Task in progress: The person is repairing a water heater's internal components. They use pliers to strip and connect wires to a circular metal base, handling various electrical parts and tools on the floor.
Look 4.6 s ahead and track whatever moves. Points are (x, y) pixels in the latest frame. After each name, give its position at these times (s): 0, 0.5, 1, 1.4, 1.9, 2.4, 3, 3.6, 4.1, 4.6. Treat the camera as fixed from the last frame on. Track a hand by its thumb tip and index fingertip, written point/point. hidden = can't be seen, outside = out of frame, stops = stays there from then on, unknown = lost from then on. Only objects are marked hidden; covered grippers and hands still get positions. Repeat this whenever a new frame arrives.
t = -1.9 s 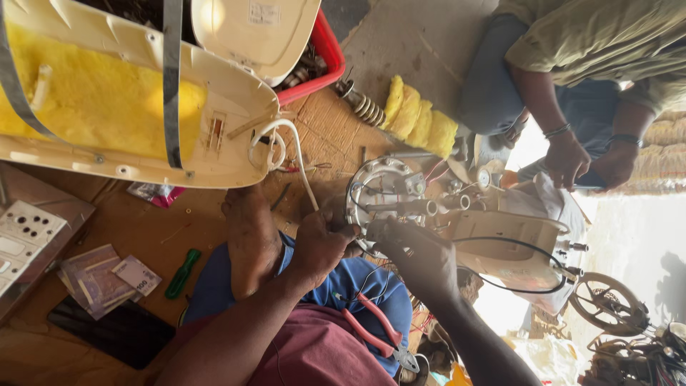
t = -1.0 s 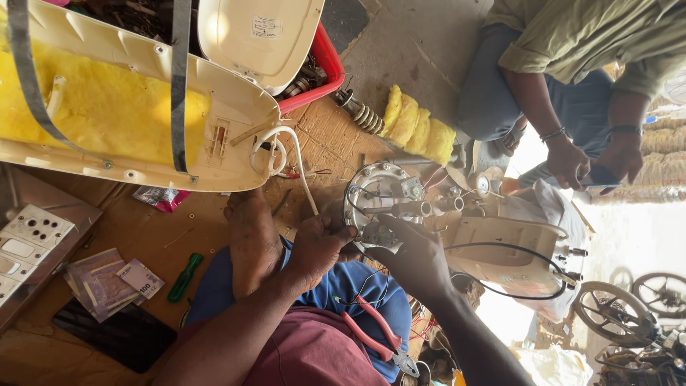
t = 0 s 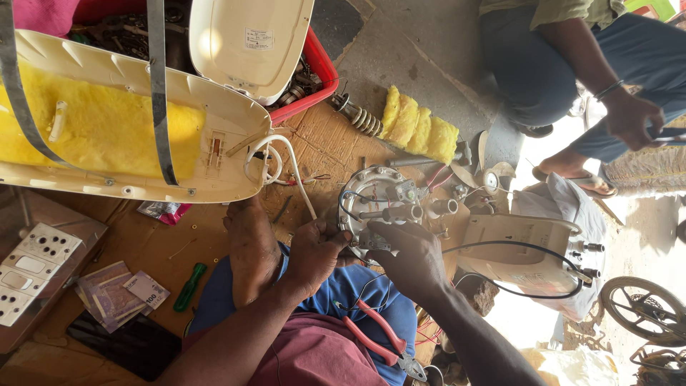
round metal heater tank with pipes and wires: (379, 210) (377, 208) (376, 206) (375, 209) (377, 211) (377, 209) (390, 201) (389, 210) stops
small cream tape roll: hidden hidden hidden hidden hidden hidden hidden (440, 217) (444, 249) (363, 266)
left hand: (348, 233)/(348, 234) (349, 234)/(349, 235) (350, 234)/(348, 237) (349, 231)/(348, 236) (351, 232)/(347, 235) (346, 228)/(347, 233) (315, 235)/(317, 224) (275, 255)/(273, 252) (310, 265)/(306, 265) (353, 271)/(354, 262)
right hand: (370, 256)/(372, 223) (369, 255)/(373, 224) (374, 255)/(372, 225) (379, 252)/(382, 225) (376, 251)/(381, 225) (367, 243)/(375, 233) (481, 232)/(479, 223) (443, 214)/(445, 207) (456, 257)/(454, 241) (381, 269)/(377, 256)

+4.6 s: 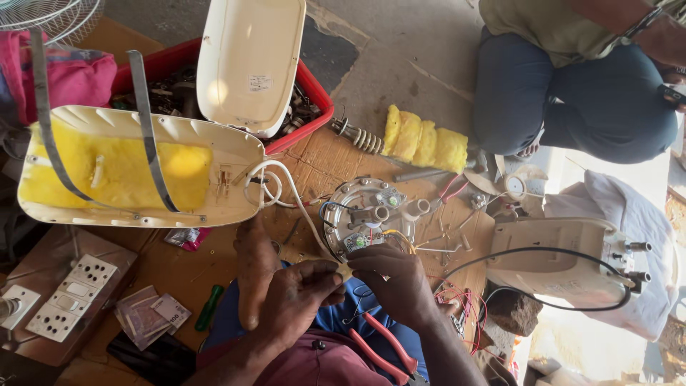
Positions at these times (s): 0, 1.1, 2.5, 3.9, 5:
small cream tape roll: (344, 272) (339, 251) (323, 246) (335, 258) (339, 255)
left hand: (337, 278)/(341, 270) (334, 254)/(334, 256) (323, 252)/(334, 237) (332, 255)/(331, 254) (334, 254)/(330, 256)
right hand: (356, 273)/(351, 261) (347, 268)/(349, 231) (344, 265)/(349, 227) (355, 271)/(356, 234) (354, 273)/(360, 249)

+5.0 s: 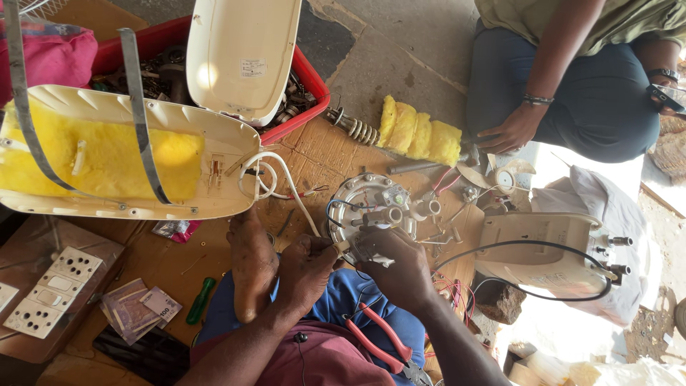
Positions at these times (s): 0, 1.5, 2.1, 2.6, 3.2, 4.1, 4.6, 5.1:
left hand: (337, 247)/(333, 249) (343, 242)/(345, 245) (345, 243)/(344, 245) (342, 245)/(348, 237) (339, 245)/(345, 234) (357, 260)/(351, 243) (354, 241)/(338, 224) (349, 242)/(342, 236)
right hand: (360, 266)/(366, 242) (372, 260)/(376, 228) (374, 264)/(376, 232) (371, 262)/(372, 228) (363, 256)/(365, 226) (370, 258)/(377, 223) (375, 242)/(371, 220) (362, 237)/(361, 217)

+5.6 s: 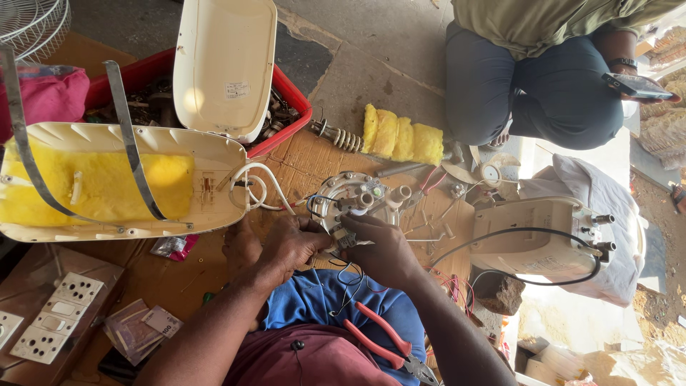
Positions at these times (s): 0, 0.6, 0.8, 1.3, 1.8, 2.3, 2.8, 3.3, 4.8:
round metal heater tank with pipes and wires: (354, 212) (348, 215) (348, 216) (349, 216) (351, 214) (352, 214) (354, 216) (359, 212) (375, 190)
small cream tape roll: hidden (323, 243) (320, 242) (314, 242) (317, 248) (298, 238) (283, 244) hidden hidden
left hand: (331, 243)/(328, 240) (322, 246)/(327, 248) (318, 245)/(324, 240) (313, 249)/(320, 250) (316, 250)/(320, 249) (299, 240)/(297, 234) (306, 242)/(303, 238) (376, 229)/(369, 176) (400, 161)/(384, 153)
right hand: (344, 255)/(343, 219) (339, 255)/(339, 222) (341, 254)/(339, 222) (342, 254)/(339, 222) (339, 256)/(336, 217) (345, 261)/(352, 228) (338, 257)/(349, 227) (339, 252)/(352, 238) (434, 366)/(426, 360)

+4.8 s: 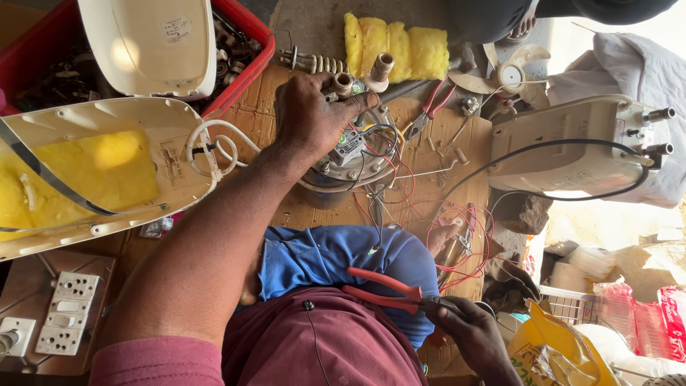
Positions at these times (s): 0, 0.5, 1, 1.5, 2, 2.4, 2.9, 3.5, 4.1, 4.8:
round metal heater tank with pipes and wires: (348, 145) (352, 143) (337, 148) (334, 153) (332, 151) (334, 153) (338, 153) (336, 152) (338, 156) (343, 156)
large red-handled pliers: (402, 297) (458, 281) (351, 255) (332, 244) (329, 242) (325, 241) (319, 241) (315, 241) (310, 243) (310, 244)
left hand: (375, 102)/(354, 94) (369, 96)/(350, 100) (370, 114)/(351, 105) (351, 121)/(330, 124) (365, 120)/(331, 120) (368, 126)/(338, 114) (369, 127)/(332, 109) (371, 124)/(352, 93) (374, 143)/(333, 127) (375, 144)/(336, 130)
right hand: (444, 313)/(437, 306) (446, 291)/(440, 268) (377, 315)/(354, 287) (362, 298)/(326, 273) (357, 300)/(318, 271) (367, 273)/(307, 269) (334, 307)/(293, 286) (317, 306)/(281, 285) (326, 281)/(270, 269) (325, 289)/(290, 243)

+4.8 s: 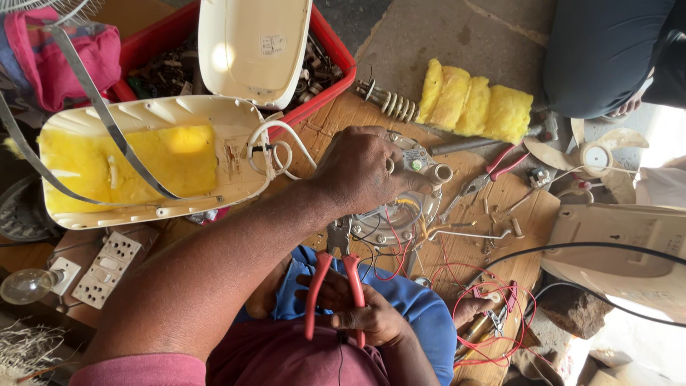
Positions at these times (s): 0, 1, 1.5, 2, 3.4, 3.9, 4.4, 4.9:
round metal heater tank with pipes and wires: (393, 195) (390, 197) (394, 181) (387, 183) (387, 183) (386, 180) (382, 189) (403, 185)
large red-handled pliers: (338, 271) (335, 272) (327, 258) (335, 266) (353, 262) (341, 259) (346, 260) (348, 248)
left hand: (430, 195)/(393, 169) (432, 202)/(397, 178) (447, 182)/(403, 153) (274, 238)/(266, 248) (374, 259)/(342, 232) (392, 171)/(377, 145) (435, 179)/(413, 145) (456, 170)/(418, 148)
right hand: (340, 326)/(318, 266) (334, 330)/(307, 312) (300, 300)/(300, 310) (320, 311)/(312, 313) (331, 318)/(330, 310) (345, 330)/(316, 303) (347, 310)/(327, 305) (325, 294)/(318, 285)

